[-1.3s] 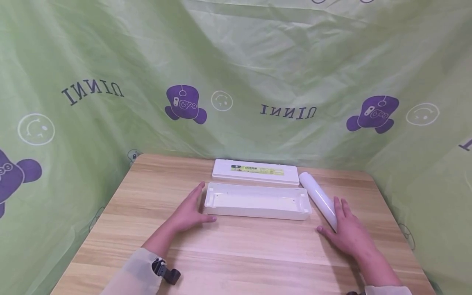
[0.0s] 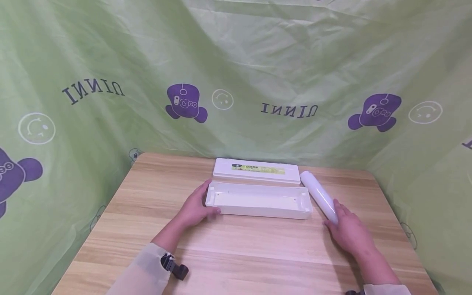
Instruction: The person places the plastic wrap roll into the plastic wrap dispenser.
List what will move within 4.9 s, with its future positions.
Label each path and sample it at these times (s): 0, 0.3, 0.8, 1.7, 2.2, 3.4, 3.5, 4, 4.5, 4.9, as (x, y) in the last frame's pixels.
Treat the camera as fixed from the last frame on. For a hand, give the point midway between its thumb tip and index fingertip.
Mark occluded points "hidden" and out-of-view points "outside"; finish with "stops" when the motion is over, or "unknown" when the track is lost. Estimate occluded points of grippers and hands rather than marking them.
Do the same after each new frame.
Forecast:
white plastic wrap roll: (325, 202) (325, 202) (325, 203) (331, 202) (329, 202) (325, 198) (324, 198) (319, 196) (314, 194) (311, 194)
right hand: (333, 211) (333, 211) (334, 211) (338, 209) (336, 208) (331, 202) (330, 202) (323, 199) (317, 197) (314, 197)

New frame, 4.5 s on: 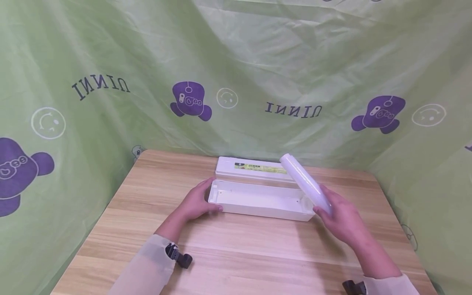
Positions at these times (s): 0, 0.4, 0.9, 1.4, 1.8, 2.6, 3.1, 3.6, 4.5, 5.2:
white plastic wrap roll: (316, 194) (314, 193) (311, 193) (307, 192) (303, 192) (299, 191) (296, 191) (291, 191) (284, 193) (279, 193)
right hand: (320, 197) (317, 197) (314, 196) (313, 196) (309, 195) (303, 195) (300, 195) (295, 196) (286, 196) (280, 197)

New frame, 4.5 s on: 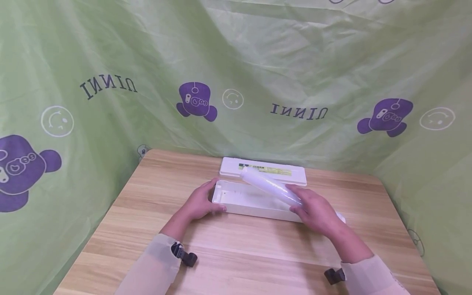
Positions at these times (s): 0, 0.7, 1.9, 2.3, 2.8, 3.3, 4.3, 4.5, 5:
white plastic wrap roll: (288, 194) (283, 195) (272, 196) (271, 197) (269, 196) (267, 197) stops
right hand: (290, 198) (284, 198) (272, 199) (270, 199) (268, 199) stops

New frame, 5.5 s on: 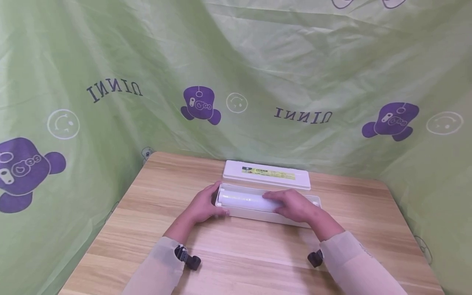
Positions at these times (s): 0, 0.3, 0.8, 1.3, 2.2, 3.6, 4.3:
right hand: (269, 205) (270, 204) (279, 203) (285, 204) (293, 204) (304, 210) (312, 209)

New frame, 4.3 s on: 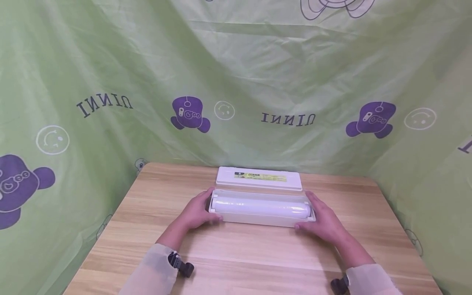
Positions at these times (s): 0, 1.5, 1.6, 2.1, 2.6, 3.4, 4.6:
left hand: (218, 202) (218, 202) (218, 202) (218, 199) (216, 191) (211, 181) unknown

